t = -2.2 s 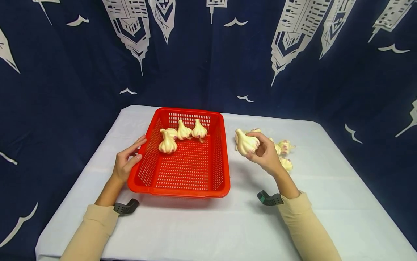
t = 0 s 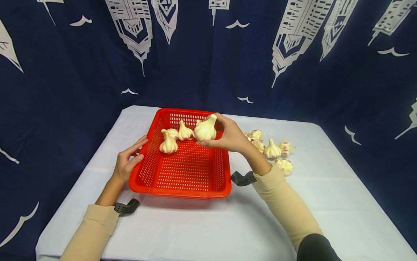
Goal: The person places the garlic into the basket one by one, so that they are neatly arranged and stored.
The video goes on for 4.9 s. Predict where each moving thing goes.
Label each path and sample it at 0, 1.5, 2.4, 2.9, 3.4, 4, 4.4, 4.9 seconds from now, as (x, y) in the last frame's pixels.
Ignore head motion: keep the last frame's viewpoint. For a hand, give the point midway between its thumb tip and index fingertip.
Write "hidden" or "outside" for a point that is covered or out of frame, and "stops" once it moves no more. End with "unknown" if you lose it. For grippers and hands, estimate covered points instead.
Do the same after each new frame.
white garlic bulb: (205, 130) (180, 123) (184, 133) (185, 141) stops
right hand: (207, 133) (181, 125) (186, 135) (189, 144) (190, 143) (189, 140) (188, 139) (188, 129)

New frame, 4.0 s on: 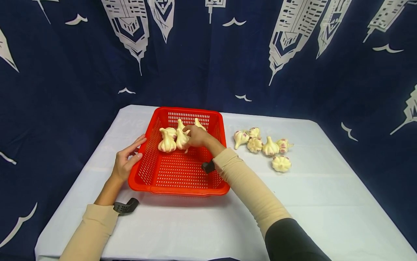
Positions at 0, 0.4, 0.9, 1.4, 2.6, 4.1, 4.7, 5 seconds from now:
right hand: (187, 139) (187, 137) (187, 128) (195, 123) (214, 121) (261, 139) (280, 147) (288, 150)

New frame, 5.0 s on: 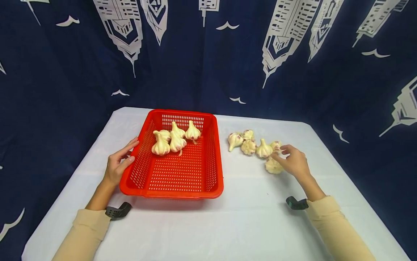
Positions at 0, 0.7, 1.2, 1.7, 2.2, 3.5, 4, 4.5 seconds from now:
white garlic bulb: (274, 166) (274, 166) (274, 165) (277, 166) (279, 166) (268, 155) (259, 151) (249, 145)
right hand: (281, 152) (282, 159) (279, 159) (280, 159) (283, 158) (271, 153) (262, 148) (252, 143)

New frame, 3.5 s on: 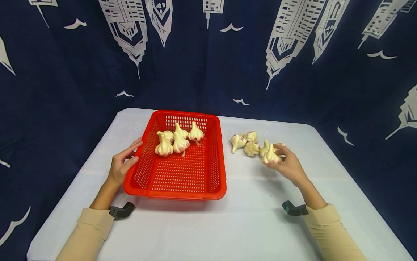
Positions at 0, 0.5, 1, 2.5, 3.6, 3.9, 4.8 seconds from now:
white garlic bulb: (272, 157) (263, 152) (253, 146) (222, 136) (200, 123) (193, 123) (191, 131)
right hand: (274, 154) (266, 150) (256, 144) (224, 132) (203, 120) (196, 119) (195, 131)

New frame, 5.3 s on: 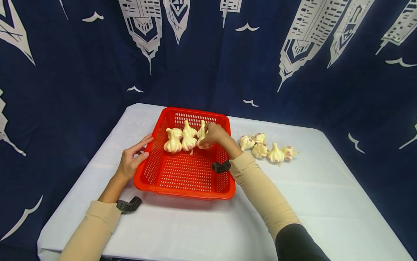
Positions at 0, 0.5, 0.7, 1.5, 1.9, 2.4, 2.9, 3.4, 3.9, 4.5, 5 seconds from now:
right hand: (207, 139) (209, 142) (209, 141) (208, 132) (210, 129) (219, 125) (239, 128) (256, 133) (272, 135) (279, 136) (282, 143)

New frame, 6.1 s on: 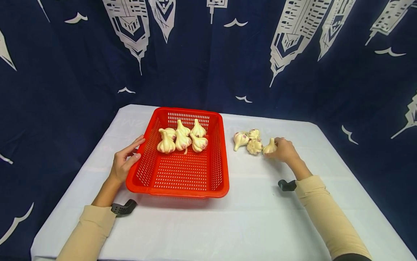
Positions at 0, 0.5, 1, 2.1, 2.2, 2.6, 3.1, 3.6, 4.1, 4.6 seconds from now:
white garlic bulb: (270, 149) (271, 142) (261, 136) (239, 127) (238, 126) (230, 124) (216, 123) (203, 129) (200, 126) (185, 127)
right hand: (274, 149) (274, 141) (264, 134) (240, 125) (237, 123) (230, 123) (221, 121) (208, 128) (204, 127) (190, 129)

